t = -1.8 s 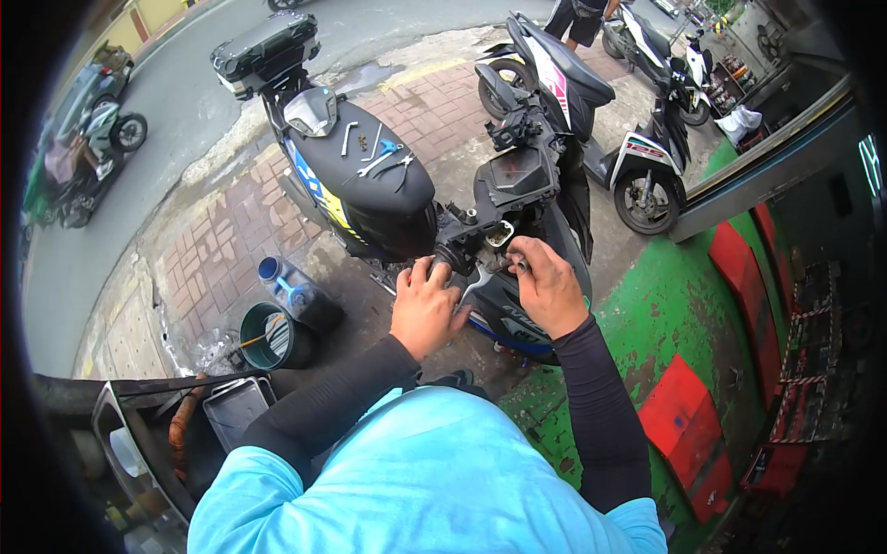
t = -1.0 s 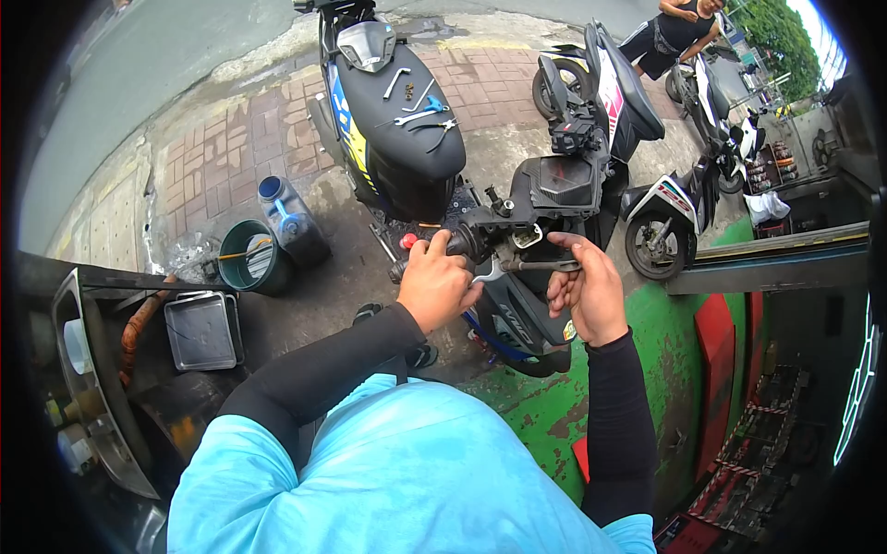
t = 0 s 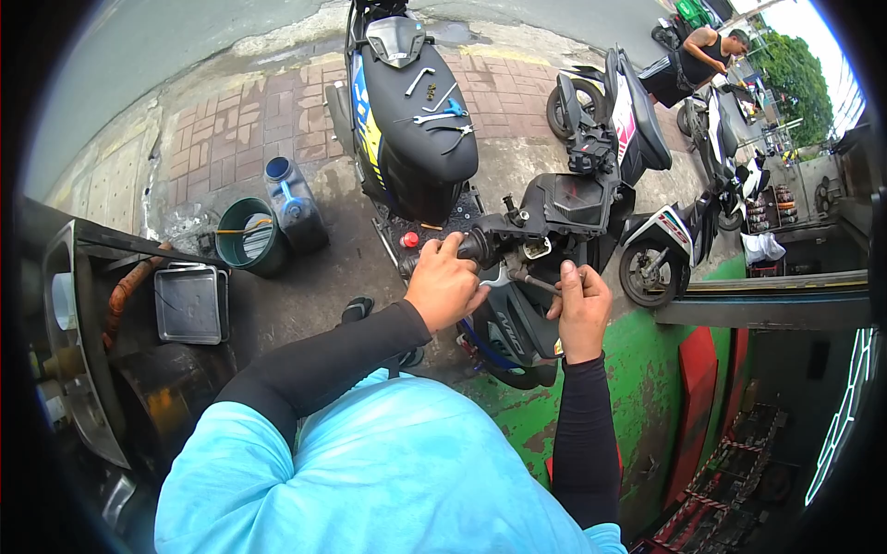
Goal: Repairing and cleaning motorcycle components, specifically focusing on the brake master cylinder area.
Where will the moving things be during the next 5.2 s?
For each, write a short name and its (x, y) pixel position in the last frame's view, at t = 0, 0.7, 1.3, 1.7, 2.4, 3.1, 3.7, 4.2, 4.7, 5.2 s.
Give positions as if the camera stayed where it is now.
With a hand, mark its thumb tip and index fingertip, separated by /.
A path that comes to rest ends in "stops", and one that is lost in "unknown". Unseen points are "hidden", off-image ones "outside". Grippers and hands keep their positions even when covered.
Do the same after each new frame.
right hand: (564, 271)/(558, 285) (586, 281)/(556, 265) (587, 278)/(550, 265) (547, 267)/(562, 285) (562, 285)/(554, 276) (572, 265)/(566, 277) (579, 270)/(558, 270) (585, 270)/(565, 275) (583, 262)/(566, 273) (551, 284)/(550, 273)

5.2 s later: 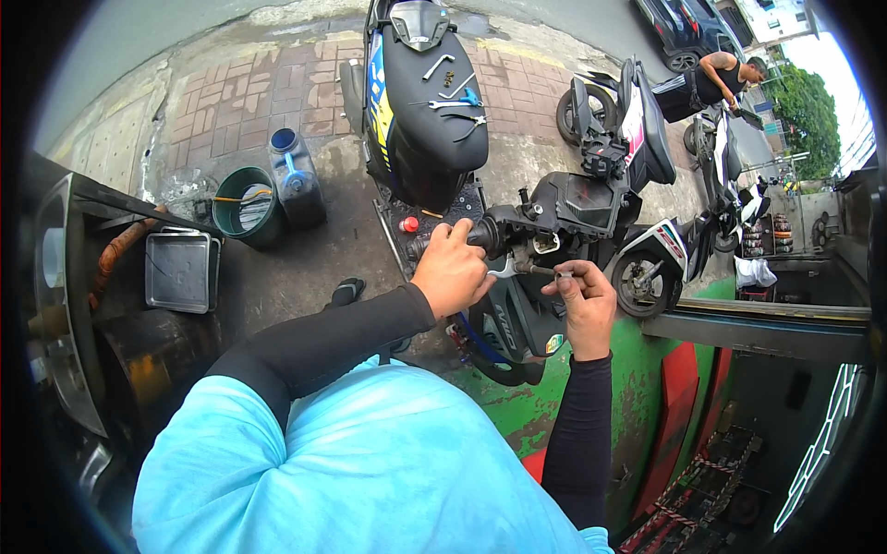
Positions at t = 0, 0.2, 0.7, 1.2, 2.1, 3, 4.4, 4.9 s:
L-shaped metal socket wrench: (549, 273) (547, 269) (549, 269) (578, 331) (450, 430) (433, 436) (351, 424) (218, 350)
right hand: (560, 280)/(558, 270) (557, 265)/(559, 270) (563, 264)/(554, 269) (610, 355)/(584, 343) (479, 421)/(467, 423) (464, 427)/(448, 431) (361, 431)/(342, 426) (238, 384)/(235, 380)

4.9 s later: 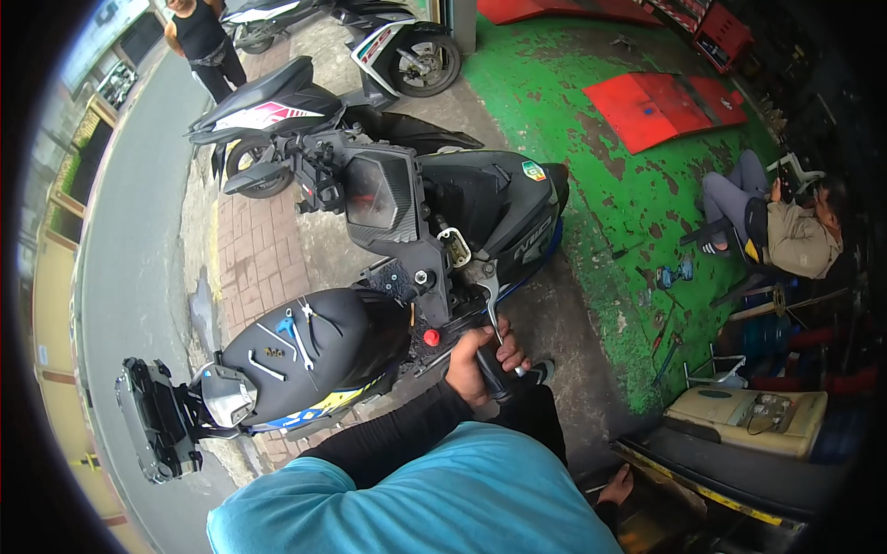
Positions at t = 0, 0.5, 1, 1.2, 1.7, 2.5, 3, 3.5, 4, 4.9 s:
L-shaped metal socket wrench: (600, 488) (584, 493) (584, 487) (581, 490) (575, 492) stops
silver brake lever: (495, 319) (495, 318) (512, 317) (490, 318) (491, 319) (516, 315) (515, 315) (490, 320) (514, 319) (499, 318)
left hand: (482, 331)/(502, 334) (480, 332)/(503, 335) (483, 332)/(525, 324) (472, 335)/(500, 339) (468, 335)/(504, 334) (489, 332)/(529, 322) (489, 329)/(522, 327) (482, 333)/(496, 338) (482, 335)/(527, 317) (479, 335)/(506, 337)
right hand: (627, 464)/(622, 465) (612, 472)/(609, 475) (610, 467)/(609, 470) (611, 469)/(606, 473) (605, 472)/(602, 475) stops

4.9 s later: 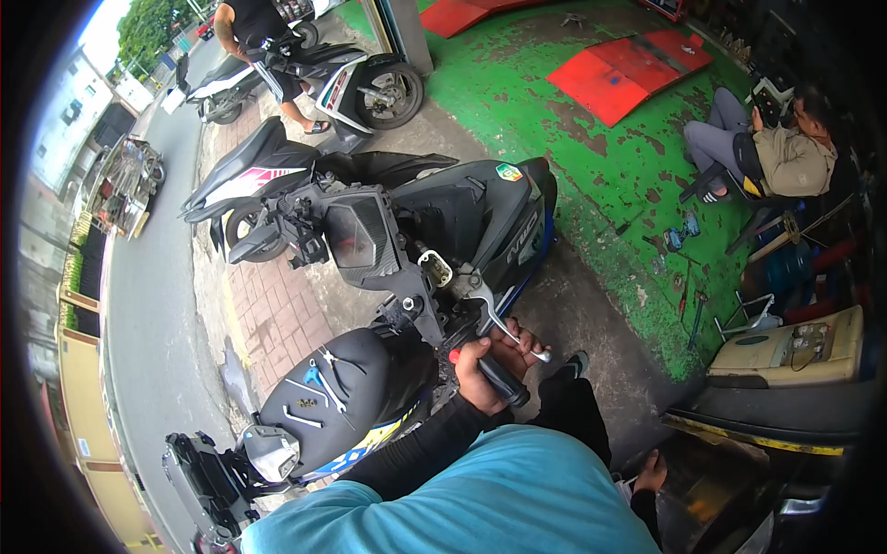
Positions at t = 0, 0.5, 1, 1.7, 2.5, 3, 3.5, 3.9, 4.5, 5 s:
L-shaped metal socket wrench: (632, 479) (632, 478) (631, 480) (633, 476) (634, 474) (632, 477) (627, 477) (622, 479) (623, 479) (652, 404)
silver brake lever: (500, 323) (515, 316) (496, 325) (514, 318) (516, 313) (498, 326) (515, 316) (509, 322) (495, 326) (513, 316)
left hand: (484, 343)/(512, 339) (487, 340)/(533, 313) (486, 339)/(508, 342) (488, 340)/(531, 319) (489, 340)/(534, 307) (490, 340)/(511, 339) (489, 341)/(530, 310) (486, 342)/(524, 322) (487, 341)/(506, 341) (482, 338)/(527, 307)
right hand: (656, 451)/(653, 454) (655, 450)/(653, 454) (653, 452)/(651, 457) (654, 449)/(653, 453) (657, 445)/(655, 450) (656, 448)/(654, 454) (651, 449)/(649, 454) (647, 453)/(644, 458) (648, 452)/(646, 456) (643, 405)/(647, 403)

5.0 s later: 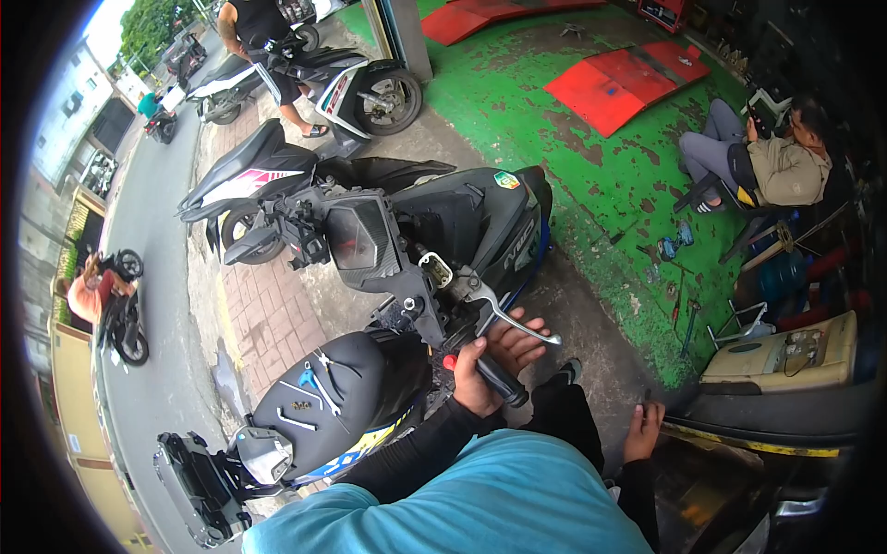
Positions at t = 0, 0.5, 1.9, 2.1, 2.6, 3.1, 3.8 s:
L-shaped metal socket wrench: (646, 409) hidden (354, 395) (332, 361) (240, 223) (280, 206) (292, 196)
silver brake lever: (509, 320) (509, 317) (486, 294) (491, 294) (499, 306) (510, 311) (509, 328)
left hand: (479, 341)/(523, 311) (475, 366)/(491, 340) (366, 377)/(377, 380) (332, 337)/(345, 341) (249, 210)/(250, 207) (293, 197)/(283, 207) (302, 188)/(299, 193)
right hand: (637, 410)/(641, 408) (498, 399)/(500, 388) (476, 367)/(506, 296) (479, 368)/(510, 300) (483, 376)/(511, 312) (481, 366)/(523, 311) (483, 364)/(516, 340)

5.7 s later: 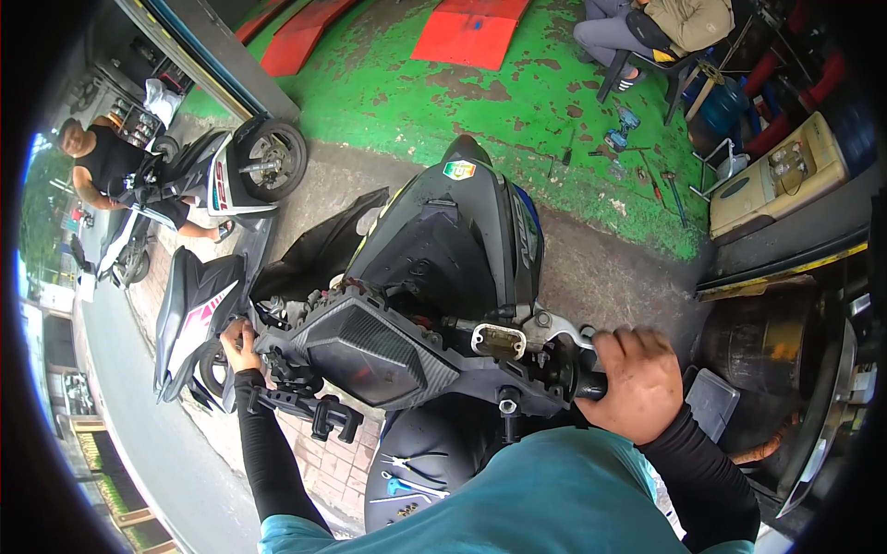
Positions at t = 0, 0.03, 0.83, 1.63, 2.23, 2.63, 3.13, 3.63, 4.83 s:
right hand: (590, 393)/(602, 343) (589, 393)/(601, 347) (584, 391)/(610, 321) (586, 388)/(612, 318) (587, 388)/(607, 332) (588, 397)/(603, 350) (588, 386)/(609, 332) (590, 384)/(612, 326) (587, 391)/(613, 314)

